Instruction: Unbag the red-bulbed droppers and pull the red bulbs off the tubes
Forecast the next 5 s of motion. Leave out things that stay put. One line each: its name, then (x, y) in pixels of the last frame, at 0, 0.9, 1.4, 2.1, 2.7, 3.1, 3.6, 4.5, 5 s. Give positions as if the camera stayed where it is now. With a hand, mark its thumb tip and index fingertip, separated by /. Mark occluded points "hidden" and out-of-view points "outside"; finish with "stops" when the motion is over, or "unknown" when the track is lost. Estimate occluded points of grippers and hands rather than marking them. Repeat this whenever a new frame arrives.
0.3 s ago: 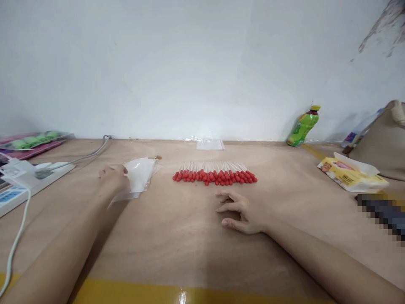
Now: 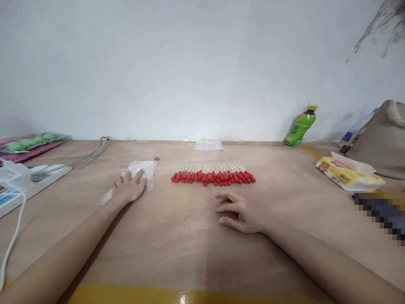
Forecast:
red dropper bulb: (173, 178) (173, 179) (173, 179) (195, 193) (202, 193) (203, 196) (203, 199) (203, 201) (199, 202)
clear dropper tube: (180, 168) (180, 170) (180, 171) (206, 194) (208, 194) (208, 196) (209, 199) (208, 200) (208, 202)
left hand: (146, 177)/(141, 170) (189, 175)/(180, 177) (177, 179)/(176, 180) (197, 199)/(199, 185) (204, 195)/(207, 189) (205, 198)/(207, 193) (204, 201)/(206, 196) (205, 202)/(205, 200) (200, 205)/(200, 200)
right hand: (223, 222)/(216, 212) (225, 204)/(218, 196) (229, 197)/(223, 187) (209, 195)/(210, 196) (208, 196)/(204, 194) (214, 198)/(208, 195) (214, 200)/(209, 198) (212, 202)/(208, 202) (218, 204)/(211, 201)

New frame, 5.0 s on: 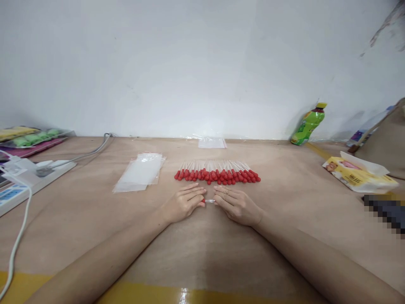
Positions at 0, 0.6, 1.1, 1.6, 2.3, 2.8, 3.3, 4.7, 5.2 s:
red dropper bulb: (203, 201) (166, 176) stops
clear dropper tube: (212, 201) (208, 188) (204, 194) stops
red dropper bulb: hidden hidden hidden (184, 177) (206, 197) (208, 200) (210, 200) (168, 169) (168, 179)
clear dropper tube: hidden hidden hidden hidden (215, 199) (212, 201) (213, 201) (216, 188) (203, 185)
left hand: (203, 203)/(204, 199) (166, 178)/(169, 172) (174, 180)/(173, 175) (193, 174)/(189, 175) (201, 199)/(203, 197) (212, 204)/(215, 196) (211, 203)/(215, 198) (169, 172)/(172, 168) (166, 174)/(164, 171)
right hand: (222, 203)/(215, 200) (212, 192)/(209, 193) (194, 206)/(202, 197) (220, 208)/(218, 203) (217, 202)/(213, 188) (218, 202)/(211, 196) (217, 202)/(213, 200) (227, 196)/(220, 187) (206, 192)/(203, 190)

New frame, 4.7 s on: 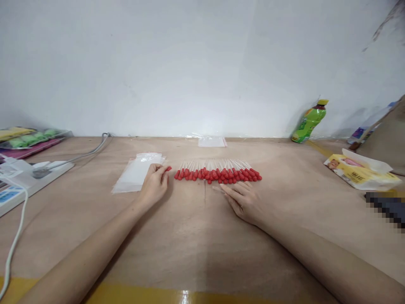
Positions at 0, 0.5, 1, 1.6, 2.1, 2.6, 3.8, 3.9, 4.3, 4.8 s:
red dropper bulb: (168, 169) (168, 179) hidden hidden (170, 180) stops
clear dropper tube: (217, 188) (204, 185) (204, 192) stops
red dropper bulb: hidden hidden hidden (188, 180) (205, 202) (209, 203) (206, 210) (206, 210) (206, 212) (159, 169)
clear dropper tube: hidden hidden hidden hidden (217, 200) (215, 202) (214, 209) (214, 209) (215, 211) (216, 193)
left hand: (168, 172)/(172, 168) (165, 174)/(164, 171) (200, 174)/(196, 173) (195, 180)/(194, 178) (201, 202)/(201, 200) (210, 205)/(216, 200) (206, 214)/(212, 208) (206, 214)/(212, 208) (204, 214)/(210, 210) (160, 171)/(162, 167)
right hand: (228, 195)/(221, 186) (207, 192)/(203, 190) (189, 203)/(200, 188) (231, 200)/(228, 185) (224, 202)/(216, 196) (218, 207)/(212, 196) (221, 212)/(213, 209) (222, 212)/(215, 209) (227, 213)/(218, 210) (227, 199)/(219, 192)

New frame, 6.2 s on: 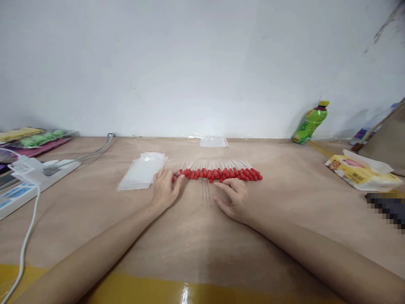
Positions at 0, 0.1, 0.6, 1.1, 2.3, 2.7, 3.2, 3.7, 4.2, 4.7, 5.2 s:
red dropper bulb: (177, 175) (192, 183) (205, 194) (210, 199) (208, 203) (207, 204) (203, 202) (161, 171) (165, 173) (167, 174) (170, 176)
clear dropper tube: (184, 165) (207, 176) (215, 195) (213, 198) (213, 202) (213, 202) (213, 203) (220, 187) (213, 188) (210, 190) (210, 195)
left hand: (182, 176)/(179, 177) (189, 185)/(187, 185) (207, 200)/(210, 189) (210, 204)/(216, 197) (208, 206)/(211, 203) (207, 207)/(211, 205) (200, 204)/(205, 202) (166, 168)/(166, 161) (170, 169)/(170, 168) (175, 171)/(176, 170) (205, 176)/(201, 172)
right hand: (217, 197)/(216, 184) (223, 197)/(222, 178) (219, 197)/(215, 194) (216, 201)/(213, 200) (221, 206)/(214, 204) (221, 207)/(215, 204) (226, 206)/(219, 203) (228, 193)/(223, 187) (219, 191)/(213, 190) (215, 187)/(213, 190) (211, 192)/(209, 192)

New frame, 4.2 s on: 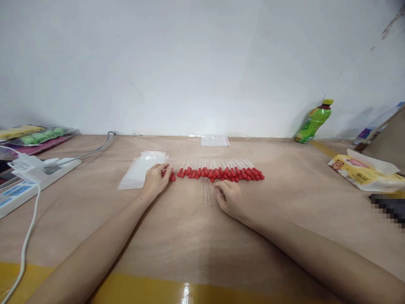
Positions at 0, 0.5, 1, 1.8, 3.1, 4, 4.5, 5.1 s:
red dropper bulb: hidden hidden hidden (204, 194) (210, 200) (156, 167) hidden hidden
clear dropper tube: hidden hidden hidden (216, 196) (215, 200) (218, 186) (213, 190) (213, 190)
left hand: (171, 168)/(171, 167) (176, 170)/(176, 169) (206, 175)/(202, 171) (197, 197)/(201, 196) (211, 202)/(214, 200) (161, 169)/(158, 166) (179, 168)/(175, 169) (182, 167)/(177, 173)
right hand: (220, 191)/(215, 189) (216, 186)/(214, 189) (212, 192)/(210, 191) (220, 201)/(214, 185) (222, 201)/(216, 201) (227, 193)/(223, 192) (215, 198)/(214, 197) (206, 201)/(213, 193)

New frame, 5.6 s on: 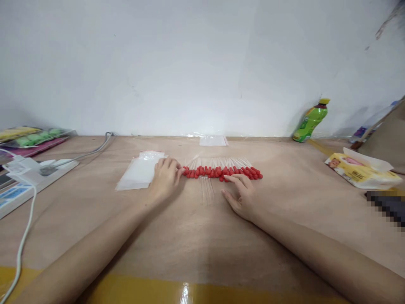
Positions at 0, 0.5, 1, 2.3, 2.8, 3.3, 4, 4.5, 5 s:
red dropper bulb: (182, 171) (208, 194) (211, 197) (206, 196) (164, 158) (155, 167) (156, 173) stops
clear dropper tube: (192, 161) (218, 195) (214, 197) (218, 198) (220, 186) (215, 190) (215, 190) (215, 190) hidden
red-bulbed dropper: hidden hidden hidden hidden hidden hidden (184, 171) (188, 174) (211, 196)
left hand: (183, 169)/(180, 170) (210, 197)/(210, 191) (210, 200)/(214, 194) (203, 198)/(207, 196) (162, 162)/(166, 158) (161, 167)/(158, 165) (190, 170)/(182, 171) (189, 175)/(188, 176) (207, 199)/(207, 194)
right hand: (226, 191)/(224, 178) (221, 196)/(217, 192) (217, 200)/(211, 195) (231, 199)/(223, 197) (229, 190)/(222, 187) (215, 200)/(216, 192) (221, 199)/(219, 195) (227, 192)/(224, 176) (224, 199)/(219, 196)

